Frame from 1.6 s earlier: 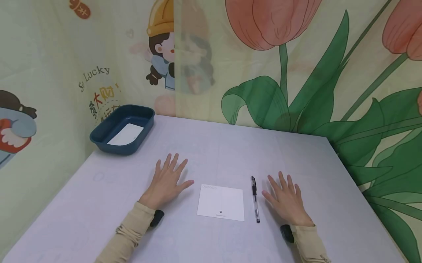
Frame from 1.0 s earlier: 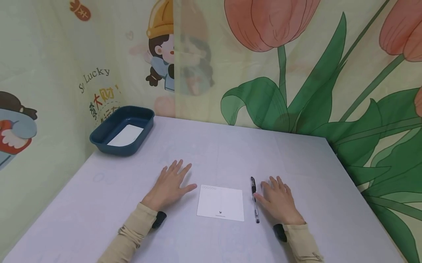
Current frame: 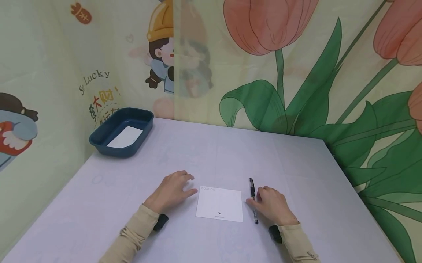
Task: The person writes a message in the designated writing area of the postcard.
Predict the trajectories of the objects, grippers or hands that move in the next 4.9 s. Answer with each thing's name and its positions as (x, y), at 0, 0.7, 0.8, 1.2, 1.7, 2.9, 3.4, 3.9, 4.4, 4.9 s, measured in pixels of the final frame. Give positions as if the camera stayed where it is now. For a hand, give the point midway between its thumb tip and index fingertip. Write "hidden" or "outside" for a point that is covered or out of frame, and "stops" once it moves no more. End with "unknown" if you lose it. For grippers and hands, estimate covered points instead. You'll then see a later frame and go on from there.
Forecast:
black and clear gel pen: (254, 202) (254, 201) (254, 201) (253, 200) (251, 195) (233, 199) (232, 200) (231, 201) (230, 202) (233, 198)
pen cap with black clip: (251, 183) (251, 184) (251, 184) (243, 185) (236, 182) (213, 194) stops
left hand: (192, 186) (193, 189) (193, 189) (192, 189) (192, 186) (211, 195) (212, 199) (211, 202) (211, 200) (211, 198)
right hand: (253, 203) (253, 205) (253, 205) (255, 205) (255, 199) (239, 202) (239, 202) (238, 203) (237, 204) (239, 198)

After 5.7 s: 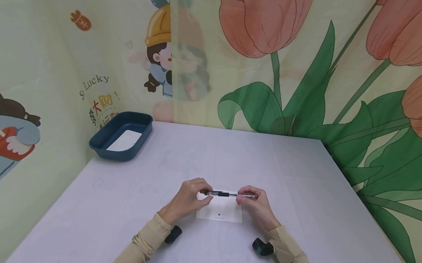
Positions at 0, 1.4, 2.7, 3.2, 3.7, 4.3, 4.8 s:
black and clear gel pen: (233, 195) (236, 197) (248, 195) stops
pen cap with black clip: (212, 193) (214, 195) (204, 189) (195, 183) (183, 176) (176, 177) (176, 176)
left hand: (211, 196) (214, 198) (202, 192) (194, 186) (182, 180) (173, 183) (172, 182)
right hand: (236, 197) (227, 197) (238, 194) stops

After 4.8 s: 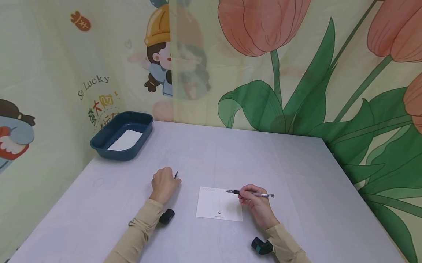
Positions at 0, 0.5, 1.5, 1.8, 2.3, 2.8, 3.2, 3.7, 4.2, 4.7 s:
black and clear gel pen: (251, 194) (250, 193) (251, 193) (250, 191) (249, 193) (247, 191) (243, 189) (237, 188) (233, 189) (231, 190)
white postcard with small logo: (220, 204) (220, 204) (220, 203) (223, 205) (230, 207) stops
left hand: (172, 181) (182, 180) (199, 202) (201, 204) (207, 207) stops
right hand: (239, 193) (239, 193) (240, 191) (240, 190) (235, 193) (230, 191) (226, 191) (223, 191) (219, 193) (218, 193)

